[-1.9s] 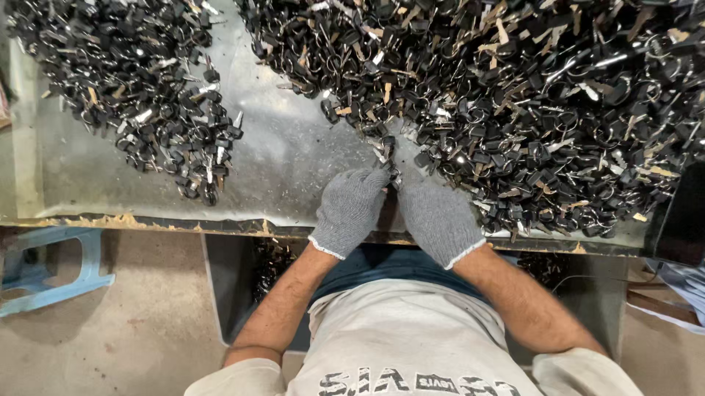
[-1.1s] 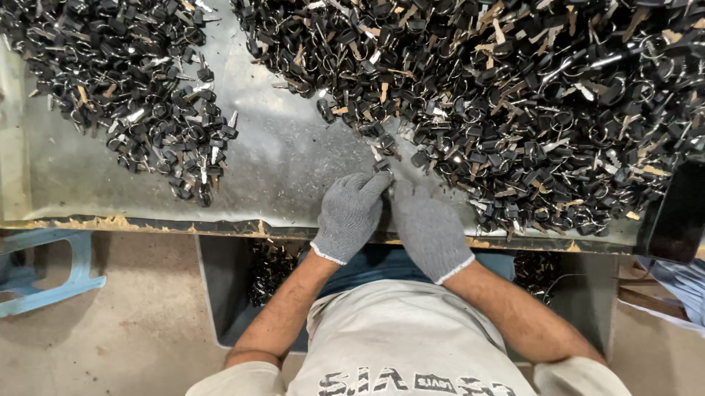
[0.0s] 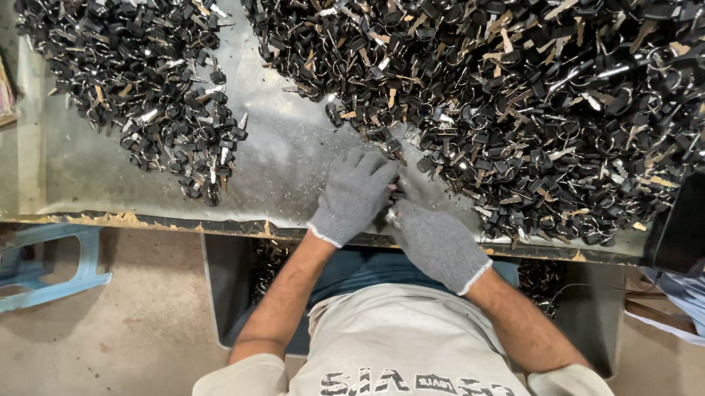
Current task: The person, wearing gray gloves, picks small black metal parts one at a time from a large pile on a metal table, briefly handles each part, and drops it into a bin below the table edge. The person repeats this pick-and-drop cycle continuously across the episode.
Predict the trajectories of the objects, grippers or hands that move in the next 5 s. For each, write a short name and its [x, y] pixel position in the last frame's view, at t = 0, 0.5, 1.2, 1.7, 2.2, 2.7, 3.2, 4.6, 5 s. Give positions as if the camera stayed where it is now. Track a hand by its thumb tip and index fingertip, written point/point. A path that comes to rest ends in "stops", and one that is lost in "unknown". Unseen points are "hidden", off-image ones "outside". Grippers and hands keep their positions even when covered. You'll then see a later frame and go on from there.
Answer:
small metal trimming knife: [392, 216] [399, 193] [394, 194] [401, 199] [402, 209] [398, 204] [403, 194] [397, 193] [426, 192]
black-headed keys on ring: [394, 190] [394, 180] [387, 174] [390, 181] [392, 195] [392, 185] [366, 183] [239, 147] [239, 147]
black-headed keys on ring: [391, 147] [391, 147] [391, 147] [391, 147] [391, 147] [391, 147] [391, 147] [393, 180] [400, 178]
left hand: [391, 189]/[391, 168] [382, 195]/[383, 182] [379, 196]/[388, 177] [380, 202]/[379, 189] [381, 207]/[380, 190] [385, 212]/[382, 202] [374, 190]/[364, 192] [385, 194]/[385, 189] [401, 202]/[392, 188]
right hand: [392, 227]/[403, 218] [406, 206]/[413, 178] [410, 205]/[414, 191] [410, 217]/[416, 202] [412, 220]/[416, 204] [414, 212]/[418, 204] [412, 217]/[414, 185] [416, 209]/[419, 198] [421, 203]/[428, 195]

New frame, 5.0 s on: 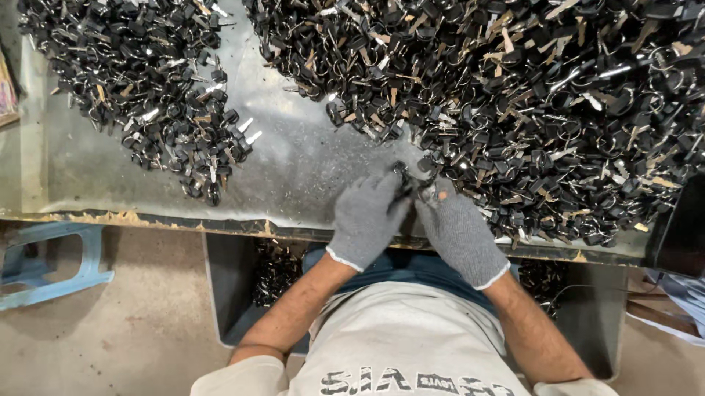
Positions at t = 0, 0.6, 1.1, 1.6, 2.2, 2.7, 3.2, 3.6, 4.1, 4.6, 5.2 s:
small metal trimming knife: [426, 191] [413, 191] [402, 190] [403, 194] [411, 184] [410, 193] [409, 200] [401, 196] [404, 198] [407, 199] [410, 202]
black-headed keys on ring: [401, 178] [416, 195] [392, 183] [392, 180] [395, 176] [403, 174] [398, 189] [396, 184] [398, 189] [332, 176] [246, 159]
left hand: [402, 201]/[393, 188] [407, 193]/[417, 176] [383, 198]/[384, 175] [388, 194]/[387, 183] [385, 200]/[382, 172] [381, 199]/[393, 181] [381, 199]/[381, 184] [382, 202]/[385, 182] [381, 205]/[390, 193] [357, 191]/[357, 174] [386, 192]/[383, 173]
right hand: [421, 203]/[429, 195] [415, 227]/[412, 189] [401, 209]/[412, 175] [415, 211]/[421, 200] [405, 196]/[412, 187] [397, 207]/[415, 204] [410, 217]/[417, 196] [404, 211]/[410, 195] [396, 217]/[406, 192] [403, 211]/[416, 190] [410, 217]/[422, 206]

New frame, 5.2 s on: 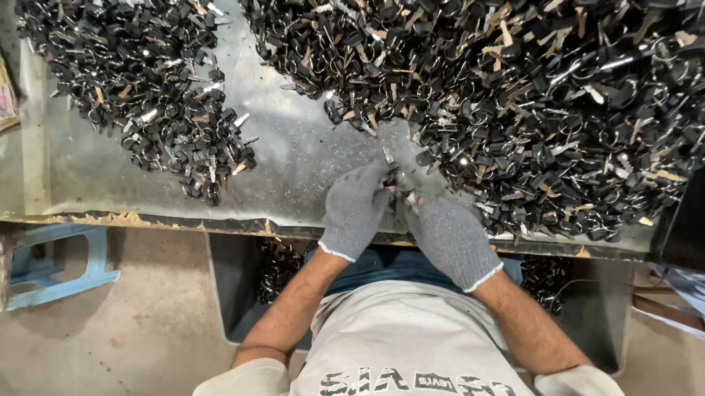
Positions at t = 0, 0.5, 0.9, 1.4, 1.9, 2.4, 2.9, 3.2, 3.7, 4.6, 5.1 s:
small metal trimming knife: [411, 199] [402, 190] [402, 190] [398, 185] [403, 190] [408, 194] [405, 201] [393, 208] [396, 205] [392, 195] [404, 204]
black-headed keys on ring: [391, 171] [392, 174] [392, 174] [389, 170] [396, 174] [399, 188] [395, 186] [402, 179] [389, 183] [383, 173] [394, 194]
left hand: [387, 190]/[384, 170] [384, 197]/[383, 181] [385, 195]/[386, 181] [382, 193]/[385, 182] [379, 196]/[384, 168] [383, 201]/[382, 185] [384, 205]/[375, 205] [392, 175]/[396, 143] [379, 193]/[378, 171] [377, 200]/[386, 177] [384, 200]/[377, 196]
right hand: [411, 214]/[423, 203] [401, 211]/[407, 204] [410, 207]/[414, 189] [411, 200]/[412, 184] [414, 211]/[410, 184] [416, 211]/[421, 197] [405, 219]/[414, 212] [395, 224]/[407, 210] [401, 215]/[410, 184] [405, 200]/[412, 189] [408, 215]/[424, 207]

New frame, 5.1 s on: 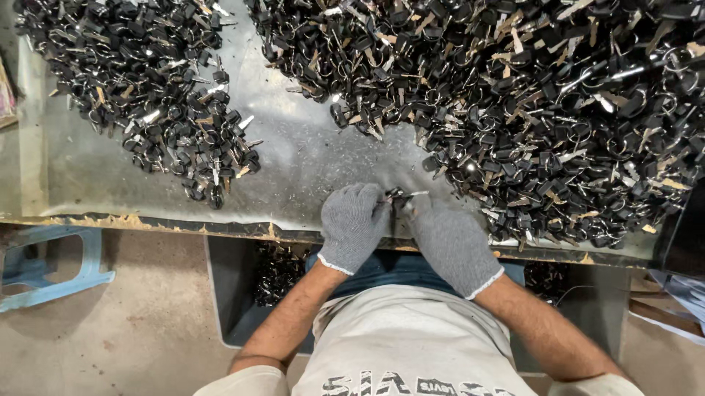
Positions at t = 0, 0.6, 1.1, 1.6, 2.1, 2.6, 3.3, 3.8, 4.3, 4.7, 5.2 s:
small metal trimming knife: [407, 208] [415, 192] [406, 200] [399, 337] [400, 236] [413, 196] [398, 189] [400, 189] [416, 193] [408, 199] [408, 188]
black-headed keys on ring: [398, 198] [398, 186] [273, 155] [251, 136] stops
black-headed keys on ring: hidden hidden hidden [366, 128] [376, 168] [399, 181] [400, 172] [403, 170] [402, 173] [398, 182] [394, 177]
left hand: [387, 204]/[380, 200] [389, 206]/[381, 203] [337, 173]/[331, 162] [361, 132]/[363, 116] [373, 174]/[375, 159] [390, 190]/[386, 171] [387, 197]/[385, 183] [389, 196]/[391, 181] [389, 195]/[391, 177] [385, 200]/[387, 170] [383, 202]/[382, 178]
right hand: [410, 218]/[426, 211] [407, 207]/[410, 205] [403, 211]/[405, 173] [409, 298]/[405, 295] [393, 253]/[398, 249] [412, 211]/[425, 178] [397, 206]/[408, 196] [414, 206]/[417, 187] [415, 213]/[420, 204] [410, 210]/[416, 174] [406, 199]/[421, 195]

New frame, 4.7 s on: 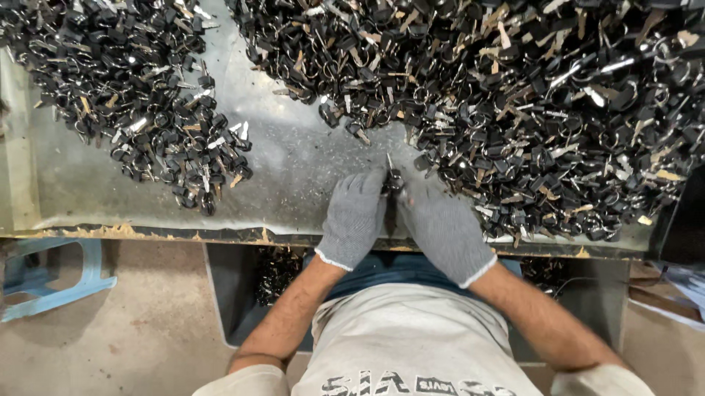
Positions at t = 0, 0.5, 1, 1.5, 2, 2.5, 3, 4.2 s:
small metal trimming knife: [403, 197] [403, 185] [395, 200] [409, 183] [400, 187] [391, 191] [399, 202] [403, 193]
black-headed keys on ring: [393, 179] [389, 175] [395, 183] [401, 178] [390, 176] [386, 173] [397, 191] [250, 159]
black-headed keys on ring: [328, 113] [328, 113] [328, 113] [328, 113] [328, 113] [328, 113] [328, 113] [354, 171]
left hand: [380, 198]/[381, 168] [378, 200]/[376, 177] [386, 209]/[381, 207] [387, 174]/[389, 146] [376, 198]/[382, 181] [377, 200]/[381, 171] [384, 207]/[380, 201] [354, 179]/[340, 161]
right hand: [406, 207]/[410, 171] [402, 197]/[416, 192] [405, 211]/[416, 205] [410, 214]/[419, 207] [411, 194]/[413, 185] [388, 204]/[397, 195] [412, 208]/[421, 204] [405, 211]/[409, 200]

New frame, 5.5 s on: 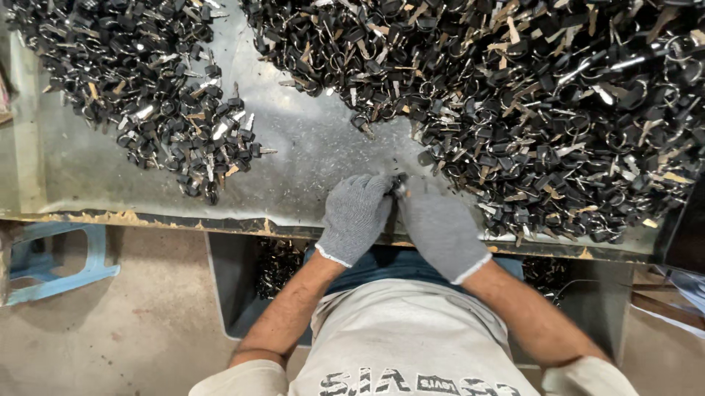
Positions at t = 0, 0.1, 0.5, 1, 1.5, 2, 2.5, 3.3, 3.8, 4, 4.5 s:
small metal trimming knife: [400, 189] [406, 196] [400, 192] [411, 184] [406, 193] [405, 205] [409, 221] [410, 188] [406, 197] [401, 187] [405, 204]
left hand: [387, 199]/[386, 183] [387, 200]/[385, 183] [387, 196]/[388, 183] [388, 198]/[383, 179] [386, 203]/[386, 184] [389, 212]/[387, 205] [387, 203]/[396, 186] [390, 195]/[388, 183] [384, 196]/[388, 169] [386, 196]/[396, 177] [391, 202]/[387, 194]
right hand: [404, 202]/[417, 190] [404, 205]/[417, 195] [413, 201]/[415, 194] [407, 196]/[419, 187] [409, 203]/[420, 200] [401, 224]/[409, 221] [409, 229]/[420, 212] [420, 204]/[422, 170] [417, 206]/[415, 167] [406, 202]/[411, 190] [413, 207]/[422, 194]

